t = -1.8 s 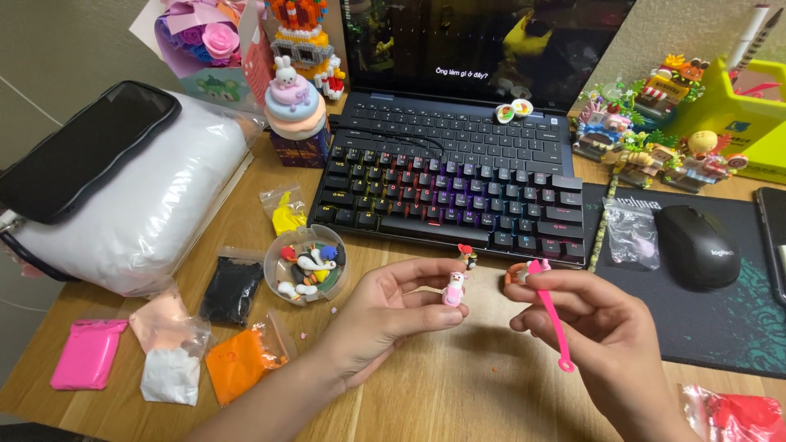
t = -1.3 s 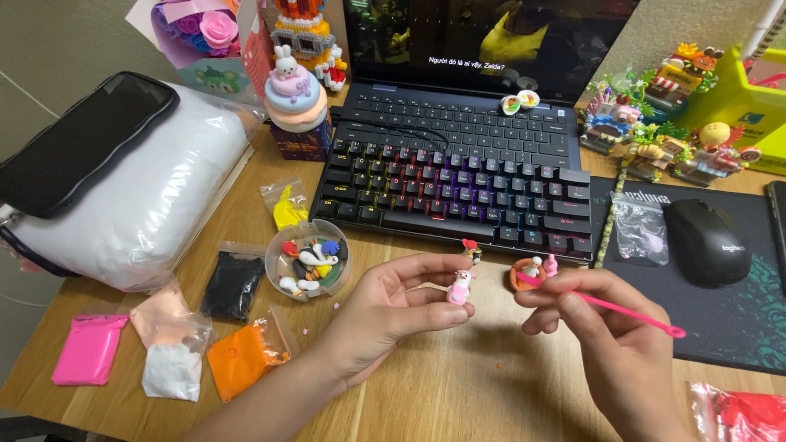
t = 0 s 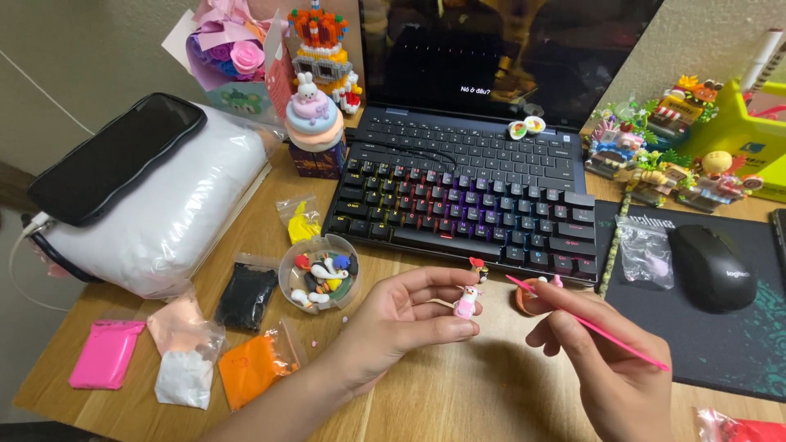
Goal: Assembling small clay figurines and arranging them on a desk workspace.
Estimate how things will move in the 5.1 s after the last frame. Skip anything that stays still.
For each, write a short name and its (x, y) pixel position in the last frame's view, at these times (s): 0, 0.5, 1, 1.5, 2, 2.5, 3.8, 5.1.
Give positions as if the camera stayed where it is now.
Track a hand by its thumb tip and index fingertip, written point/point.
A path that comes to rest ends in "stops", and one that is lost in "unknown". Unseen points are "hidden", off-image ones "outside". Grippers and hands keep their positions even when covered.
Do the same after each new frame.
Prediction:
white and pink clay duck figurine: (467, 302) (467, 303) (465, 302) (464, 300) (465, 301) (477, 322) (481, 336) (481, 338)
pink plastic sculpting tool: (587, 323) (596, 330) (598, 326) (601, 325) (603, 327) (581, 398) (562, 394) (565, 400)
left hand: (469, 332)/(477, 282) (470, 332)/(479, 283) (467, 328)/(478, 282) (465, 325)/(476, 280) (463, 321)/(477, 280) (475, 352)/(487, 299) (482, 367)/(493, 316) (483, 370)/(495, 318)
right hand: (558, 316)/(537, 289) (557, 320)/(547, 288) (560, 317)/(549, 288) (567, 313)/(551, 289) (560, 314)/(549, 293) (531, 369)/(530, 347) (527, 377)/(519, 347) (532, 384)/(516, 353)

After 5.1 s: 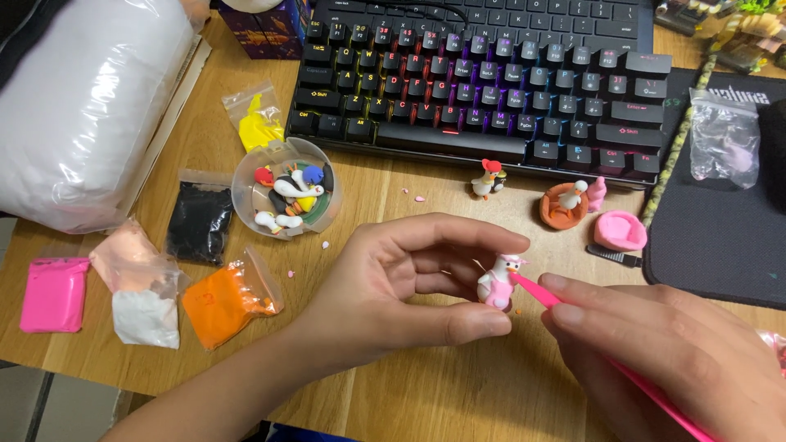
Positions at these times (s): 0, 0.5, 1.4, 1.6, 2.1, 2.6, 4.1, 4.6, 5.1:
pink plastic sculpting tool: (618, 363) (619, 366) (621, 373) (622, 373) (623, 376) (621, 381) (625, 376) (624, 376) (630, 373)
right hand: (566, 334)/(550, 300) (567, 336)/(551, 304) (573, 347)/(555, 308) (573, 346)/(555, 309) (574, 346)/(555, 309) (569, 348)/(552, 313) (572, 327)/(561, 312) (562, 327)/(556, 308) (570, 331)/(559, 304)

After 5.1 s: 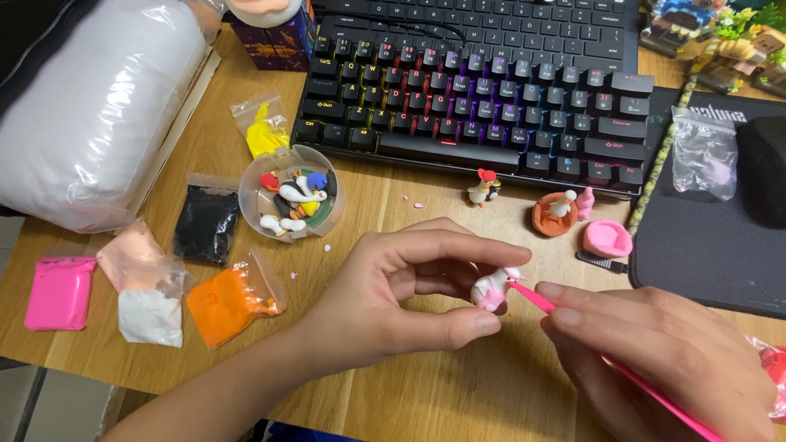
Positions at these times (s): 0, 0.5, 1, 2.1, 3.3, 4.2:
white and pink clay duck figurine: (493, 289) (493, 292) (490, 265) (481, 254) (474, 231) (477, 228)
pink plastic sculpting tool: (614, 363) (611, 365) outside (757, 351) stops
left hand: (495, 324)/(519, 260) (494, 326)/(522, 261) (486, 302)/(507, 235) (479, 292)/(477, 205) (475, 268)/(464, 180) (477, 258)/(468, 178)
right hand: (560, 328)/(550, 301) (554, 325)/(547, 302) (727, 225)/(736, 221) (512, 293)/(507, 233) unknown

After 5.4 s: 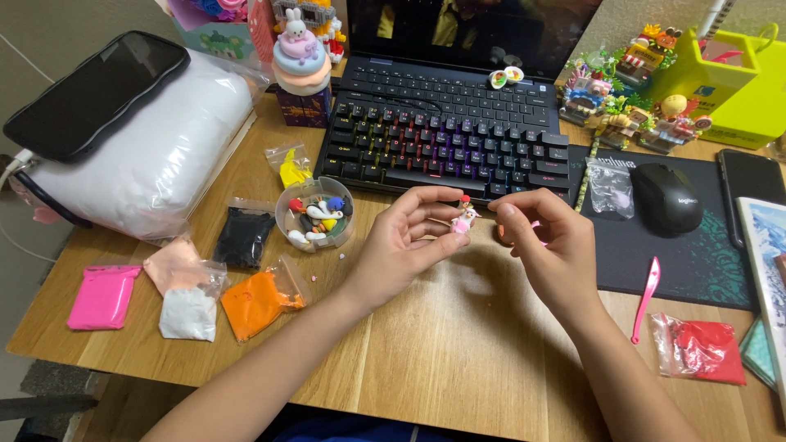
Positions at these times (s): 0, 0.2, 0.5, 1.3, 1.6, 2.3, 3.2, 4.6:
right hand: (504, 209)/(495, 205) (502, 210)/(493, 206) (503, 206)/(489, 199) (486, 220)/(475, 216) (485, 220)/(475, 216) (479, 234)/(469, 208) (479, 242)/(487, 202) (477, 235)/(486, 226)

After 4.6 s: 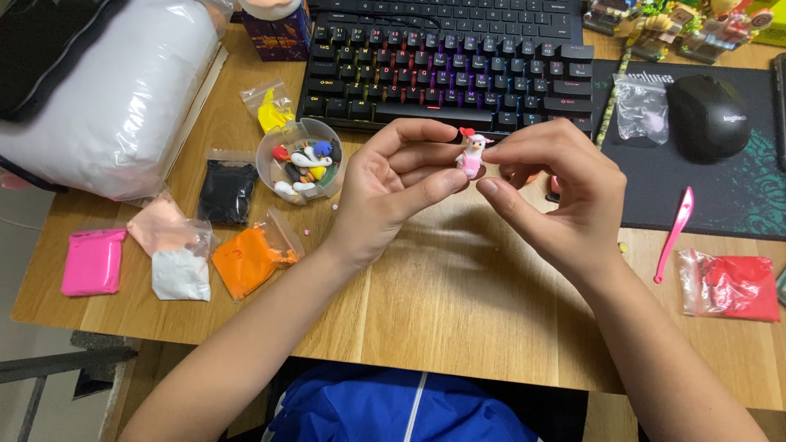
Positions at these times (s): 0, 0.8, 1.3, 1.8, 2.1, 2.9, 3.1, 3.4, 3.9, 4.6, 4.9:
white and pink clay duck figurine: (472, 156) (473, 158) (468, 151) (442, 148) (444, 157) (447, 159) (446, 161) (452, 171) (452, 172) (476, 179) (482, 190)
left hand: (460, 181)/(449, 138) (459, 181)/(450, 140) (457, 177)/(448, 134) (446, 166)/(439, 124) (445, 170)/(455, 131) (446, 172)/(452, 142) (444, 172)/(454, 149) (442, 176)/(454, 160) (452, 178)/(447, 164) (466, 188)/(481, 181) (471, 191)/(488, 193)
right hand: (478, 174)/(488, 162) (479, 177)/(488, 165) (485, 176)/(495, 158) (502, 159)/(504, 149) (557, 135)/(560, 125) (605, 112)/(612, 98) (599, 115)/(609, 100) (596, 115)/(603, 104) (577, 126)/(580, 118) (519, 164)/(501, 146) (510, 174)/(486, 162)

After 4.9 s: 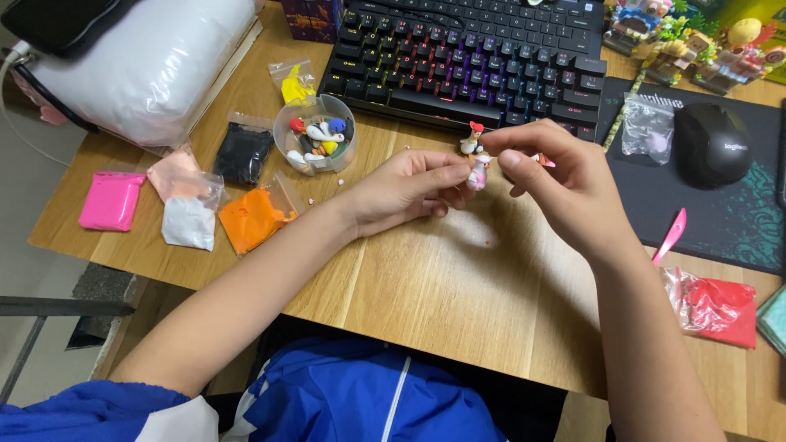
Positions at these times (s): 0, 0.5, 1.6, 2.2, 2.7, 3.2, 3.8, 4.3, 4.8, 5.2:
white and pink clay duck figurine: (478, 172) (479, 176) (479, 164) (479, 172) (468, 162) hidden hidden (398, 144) (418, 146) (428, 141)
left hand: (466, 170)/(483, 176) (467, 172)/(482, 183) (478, 180)/(484, 166) (478, 186)/(483, 174) (388, 85)/(397, 69) (380, 90)/(386, 88) (385, 100)/(393, 101) (407, 139)/(405, 126) (422, 159)/(400, 140) (426, 146)/(424, 134)
right hand: (503, 155)/(483, 143) (496, 167)/(482, 168) (491, 162)/(484, 154) (491, 169)/(486, 161) (475, 156)/(474, 160) (427, 140)/(434, 145) (427, 138)/(429, 147) (463, 134)/(465, 139) (468, 173)/(467, 173) (470, 176)/(470, 171)

